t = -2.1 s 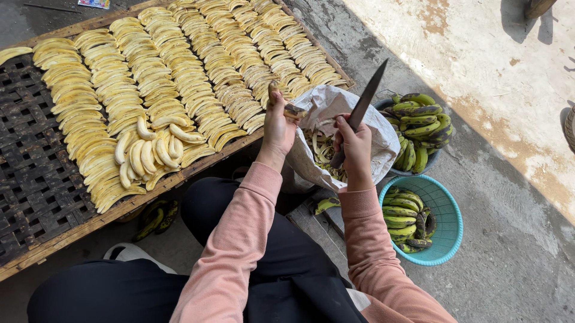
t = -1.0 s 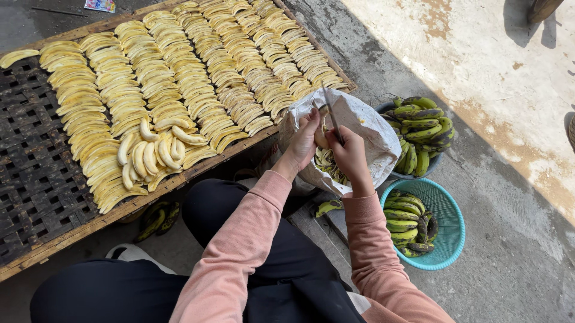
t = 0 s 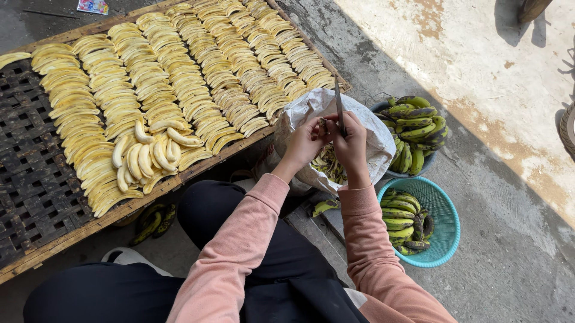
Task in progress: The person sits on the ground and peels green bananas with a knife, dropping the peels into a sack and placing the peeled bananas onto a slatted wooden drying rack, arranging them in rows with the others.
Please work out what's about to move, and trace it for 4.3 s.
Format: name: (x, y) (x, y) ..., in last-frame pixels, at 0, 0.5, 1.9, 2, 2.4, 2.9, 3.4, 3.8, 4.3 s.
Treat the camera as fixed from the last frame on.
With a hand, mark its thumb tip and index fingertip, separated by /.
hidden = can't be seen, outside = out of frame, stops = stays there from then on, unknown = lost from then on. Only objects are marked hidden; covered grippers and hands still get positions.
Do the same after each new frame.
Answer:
kitchen knife: (340, 109) (365, 112) (361, 125) (336, 131) (289, 130) (284, 130) (271, 121) (257, 105) (390, 175)
small banana: (323, 128) (308, 121) (313, 113) (299, 113) (278, 115) (278, 119) (275, 128) (241, 130) (175, 123)
left hand: (330, 136)/(329, 123) (306, 116)/(309, 111) (310, 109)/(306, 97) (292, 102)/(293, 92) (264, 93)/(274, 84) (261, 97)/(273, 95) (268, 110)/(276, 108) (243, 111)/(241, 105) (290, 133)/(279, 127)
right hand: (329, 122)/(329, 117) (347, 118)/(343, 117) (358, 135)/(354, 120) (343, 142)/(337, 125) (300, 153)/(295, 131) (294, 148)/(291, 126) (284, 138)/(281, 117) (275, 123)/(269, 91) (373, 173)/(392, 161)

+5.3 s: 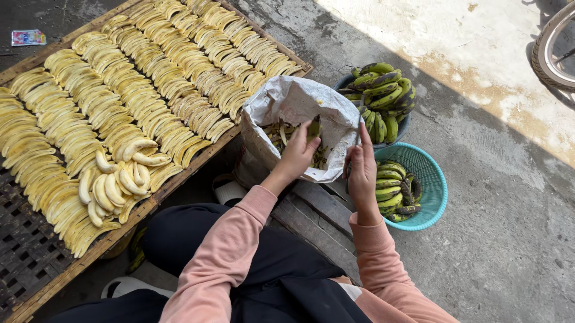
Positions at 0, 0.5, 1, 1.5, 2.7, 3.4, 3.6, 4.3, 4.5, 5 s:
kitchen knife: (358, 135) (301, 104) (317, 119) (290, 117) (293, 93) (293, 100) (333, 86) (245, 128) (236, 135) (206, 135)
small banana: (314, 130) (293, 119) (267, 99) (261, 103) (279, 104) (280, 128) (277, 124) (239, 120) (228, 125) (214, 138)
left hand: (318, 140)/(317, 128) (298, 118)/(297, 104) (277, 101)/(265, 88) (264, 98)/(268, 99) (276, 109)/(285, 107) (278, 113)/(295, 120) (285, 123)/(293, 112) (214, 104)/(226, 103) (200, 107)/(214, 105) (195, 121)/(209, 118)
right hand: (354, 150)/(360, 127) (306, 124)/(313, 106) (327, 114)/(311, 116) (300, 130)/(307, 98) (290, 112)/(291, 106) (292, 115)/(291, 115) (321, 96)/(313, 103) (265, 149)/(255, 128) (255, 152)/(245, 131) (232, 150)/(220, 134)

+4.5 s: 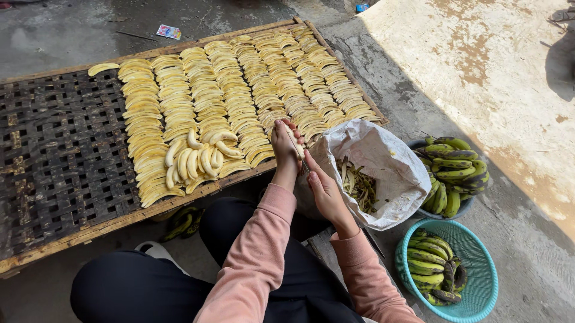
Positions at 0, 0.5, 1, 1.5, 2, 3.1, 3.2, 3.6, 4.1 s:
kitchen knife: (298, 153) (272, 143) (272, 137) (501, 266) (448, 262) (471, 262) (432, 252) (369, 245) (401, 243)
small banana: (295, 142) (277, 149) (248, 151) (212, 141) stops
small banana: hidden hidden hidden hidden hidden (425, 254) (390, 248) (338, 240) (361, 174)
small banana: hidden hidden hidden hidden hidden (432, 246) (401, 241) (345, 249) (354, 252)
left hand: (275, 120)/(287, 122) (265, 130)/(277, 131) (255, 129)/(257, 127) (271, 119)/(262, 115) (319, 142)/(320, 134) (382, 234)/(392, 201) (371, 259)/(385, 230) (331, 250)/(329, 229) (359, 185)/(365, 177)
right hand: (309, 173)/(307, 152) (288, 165)/(283, 147) (283, 148)/(279, 118) (467, 255)/(481, 259) (436, 274)/(449, 265) (432, 256)/(447, 246) (403, 249)/(411, 240) (360, 239)/(357, 244) (402, 245)/(401, 233)

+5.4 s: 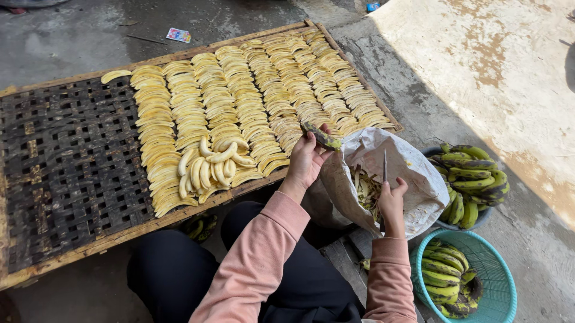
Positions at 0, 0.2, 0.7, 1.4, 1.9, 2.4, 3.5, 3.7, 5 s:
kitchen knife: (385, 175) (366, 155) (172, 166) (179, 165) (179, 152) (318, 110) (234, 107) (227, 115) (242, 102)
small banana: (322, 137) (296, 132) (182, 139) (187, 136) (184, 133) (208, 133) (225, 134) stops
left hand: (312, 132)/(321, 124) (278, 126)/(293, 124) (169, 131)/(186, 127) (174, 129)/(189, 124) (169, 129)/(185, 123) (189, 127)/(207, 118) (210, 132)/(215, 127) (216, 135)/(228, 138) (210, 129)/(208, 124)
right hand: (387, 178)/(395, 177) (362, 159)/(368, 145) (195, 168)/(169, 138) (203, 166)/(177, 144) (203, 154)/(182, 140) (325, 110)/(321, 111) (224, 126)/(222, 126) (222, 134)/(222, 129) (246, 131)/(247, 112)

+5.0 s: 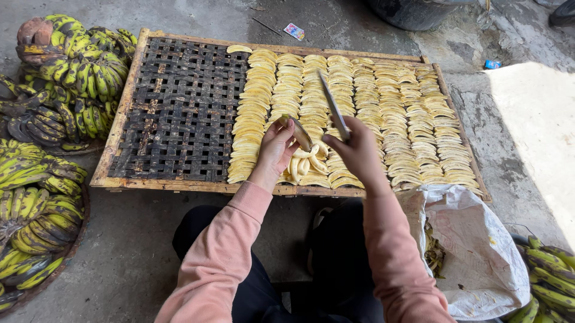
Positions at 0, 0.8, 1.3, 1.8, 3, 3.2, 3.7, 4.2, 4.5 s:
kitchen knife: (335, 110) (392, 123) (452, 170) (296, 112) (326, 166) (298, 166) (283, 161) (282, 160) (280, 150)
small banana: (298, 133) (277, 126) (290, 131) (288, 125) (276, 135) (277, 139) (273, 140) (283, 156) (286, 158)
left hand: (290, 123)/(289, 119) (257, 118)/(269, 111) (277, 119)/(283, 110) (284, 118)/(296, 112) (262, 118)/(273, 116) (264, 120)/(275, 120) (260, 118)/(272, 118) (267, 131)/(278, 132) (276, 134)/(285, 134)
right hand: (326, 138)/(335, 121) (378, 129)/(376, 136) (418, 187)/(439, 178) (297, 137)/(299, 129) (343, 177)/(330, 162) (307, 183)/(299, 158) (295, 181)/(290, 157) (290, 175)/(289, 152) (290, 172)/(289, 149)

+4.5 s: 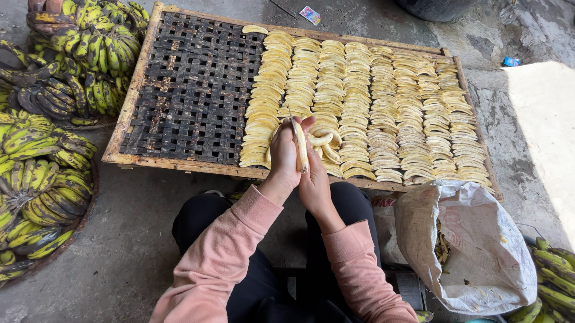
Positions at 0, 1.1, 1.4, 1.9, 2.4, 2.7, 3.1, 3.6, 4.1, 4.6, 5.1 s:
kitchen knife: (294, 136) outside outside (423, 313) (486, 320) (453, 215) (276, 99) (266, 103) (279, 99) (322, 103) hidden
small banana: (301, 145) (305, 130) stops
small banana: hidden (398, 315) (398, 315) (393, 313) (456, 301) (413, 160) (264, 100) (257, 107) (249, 103) (235, 97) (239, 104)
left hand: (289, 120)/(299, 121) (369, 134)/(367, 114) (444, 269)/(443, 264) (369, 313)/(385, 301) (446, 303)/(457, 283) (408, 173)/(406, 149) (269, 109)/(258, 83) (253, 115)/(253, 99) (268, 119)/(271, 106) (226, 100)/(221, 83) (243, 102)/(233, 92)
right hand: (302, 160)/(302, 136) outside outside (399, 306)/(419, 315) (465, 306)/(477, 298) (452, 224)/(464, 196) (294, 114)/(289, 77) (281, 119)/(270, 95) (288, 108)/(275, 109) (333, 92)/(320, 114) (471, 175)/(472, 185)

